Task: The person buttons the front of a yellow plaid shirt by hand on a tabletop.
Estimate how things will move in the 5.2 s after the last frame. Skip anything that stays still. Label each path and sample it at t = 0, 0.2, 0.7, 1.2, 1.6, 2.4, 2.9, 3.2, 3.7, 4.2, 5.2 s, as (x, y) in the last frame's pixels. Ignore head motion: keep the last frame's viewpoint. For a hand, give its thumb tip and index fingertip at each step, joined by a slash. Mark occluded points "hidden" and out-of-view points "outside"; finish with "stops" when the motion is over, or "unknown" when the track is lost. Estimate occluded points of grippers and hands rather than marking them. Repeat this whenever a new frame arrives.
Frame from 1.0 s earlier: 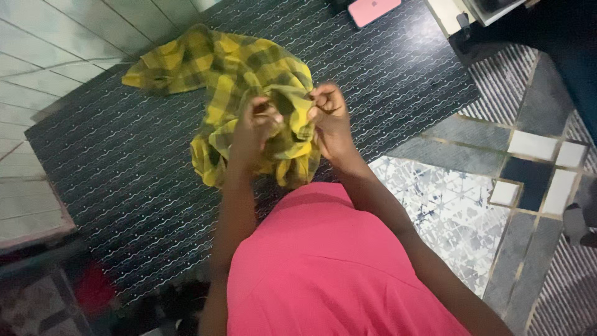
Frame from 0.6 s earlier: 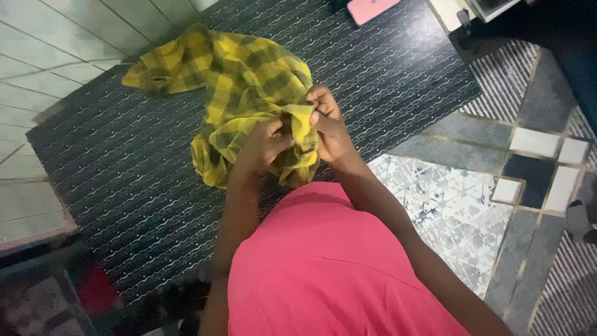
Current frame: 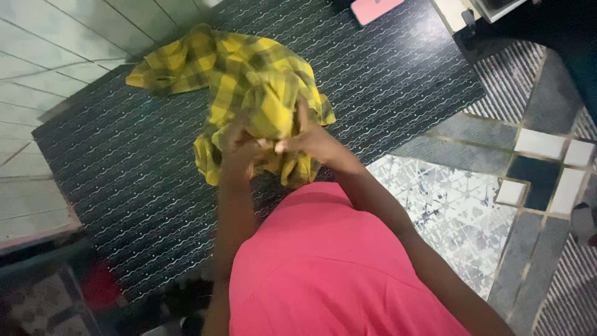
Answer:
yellow plaid shirt: (250, 95) (249, 93) (254, 88) (259, 101) (268, 102) (254, 107) (253, 111) (252, 115) (247, 110) (234, 115) (201, 69)
left hand: (265, 142)/(258, 108) (276, 145)/(256, 103) (259, 116)/(240, 89) (261, 152)/(257, 139) (175, 130)/(171, 122) (232, 171)/(230, 157) (245, 172)/(241, 174) (239, 173)/(238, 178) (192, 167)/(188, 170) (143, 197)/(124, 202) outside/(8, 132)
right hand: (279, 143)/(299, 89) (280, 126)/(288, 88) (272, 153)/(267, 113) (310, 97)/(310, 83) (361, 69)/(361, 54) (370, 80)/(368, 69) (361, 98)/(362, 83) (361, 104)/(361, 89) (346, 100)/(346, 80) (312, 101)/(310, 90) unknown

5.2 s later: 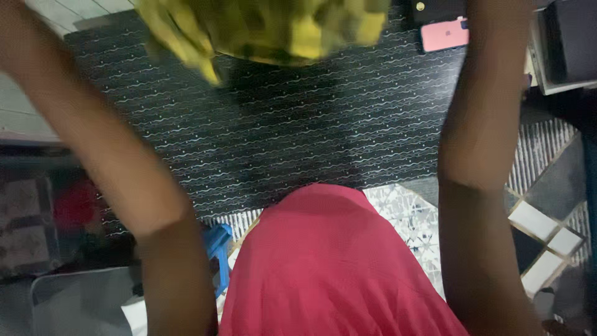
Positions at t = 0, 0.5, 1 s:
yellow plaid shirt: (266, 26) (271, 81) (276, 88)
left hand: (33, 8)/(54, 16) (197, 160)/(194, 149) (232, 147)/(208, 129)

